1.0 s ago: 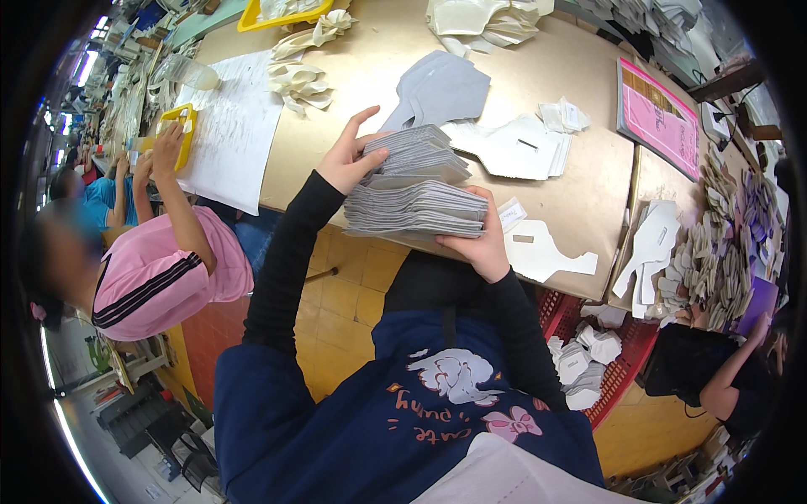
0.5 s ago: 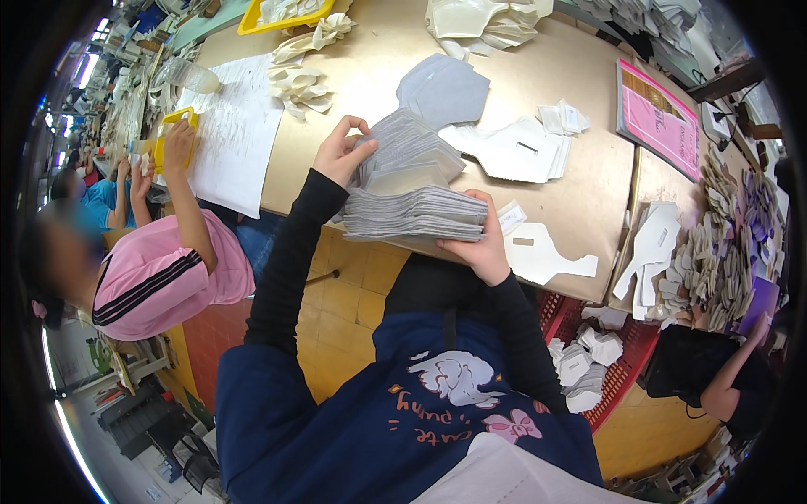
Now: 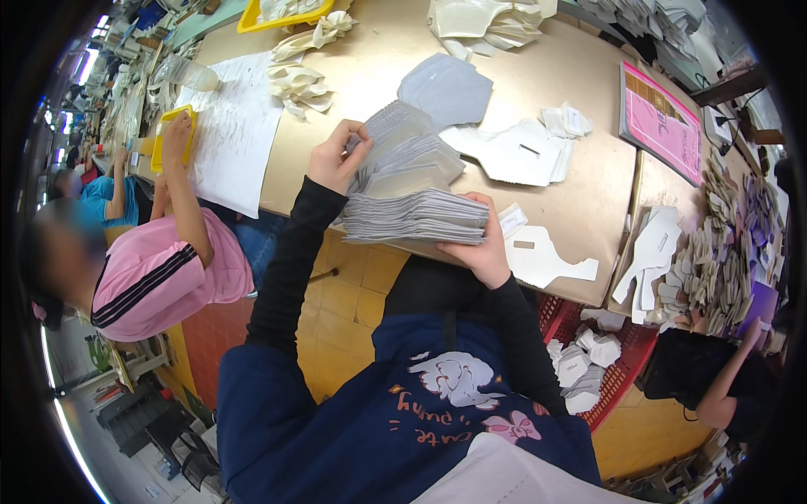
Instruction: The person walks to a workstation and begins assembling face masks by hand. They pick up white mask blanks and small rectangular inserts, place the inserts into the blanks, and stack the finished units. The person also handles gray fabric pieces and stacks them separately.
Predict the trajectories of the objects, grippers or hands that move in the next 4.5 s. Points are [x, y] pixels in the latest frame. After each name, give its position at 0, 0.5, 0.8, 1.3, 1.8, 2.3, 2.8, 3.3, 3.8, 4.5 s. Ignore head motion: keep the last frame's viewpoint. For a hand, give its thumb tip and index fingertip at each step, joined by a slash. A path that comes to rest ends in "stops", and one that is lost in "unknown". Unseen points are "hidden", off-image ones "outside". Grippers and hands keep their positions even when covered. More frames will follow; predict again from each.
thick stack of gray fabric pieces: [417, 217] [417, 217] [416, 217] [417, 217] [415, 215] [416, 215] [416, 214] [425, 214] [424, 216] [435, 241]
small bunch of gray fabric pieces: [396, 137] [397, 136] [394, 135] [389, 138] [301, 97] [331, 100] [285, 112] [304, 140] [313, 139] [421, 200]
single gray fabric piece with a white side: hidden hidden hidden hidden [342, 114] [399, 129] [405, 114] stops
left hand: [367, 141]/[362, 137] [370, 147]/[379, 138] [366, 148]/[372, 139] [365, 146]/[348, 117] [276, 121]/[251, 119] [294, 117]/[269, 112] [249, 108]/[268, 84] [278, 104]/[329, 70] [292, 110]/[327, 80] [410, 215]/[433, 176]
right hand: [437, 246]/[459, 198] [437, 246]/[459, 198] [437, 246]/[459, 198] [437, 245]/[459, 198] [439, 244]/[460, 197] [438, 245]/[459, 198] [440, 244]/[461, 198] [441, 243]/[462, 198] [441, 247]/[458, 201] [432, 257]/[445, 224]

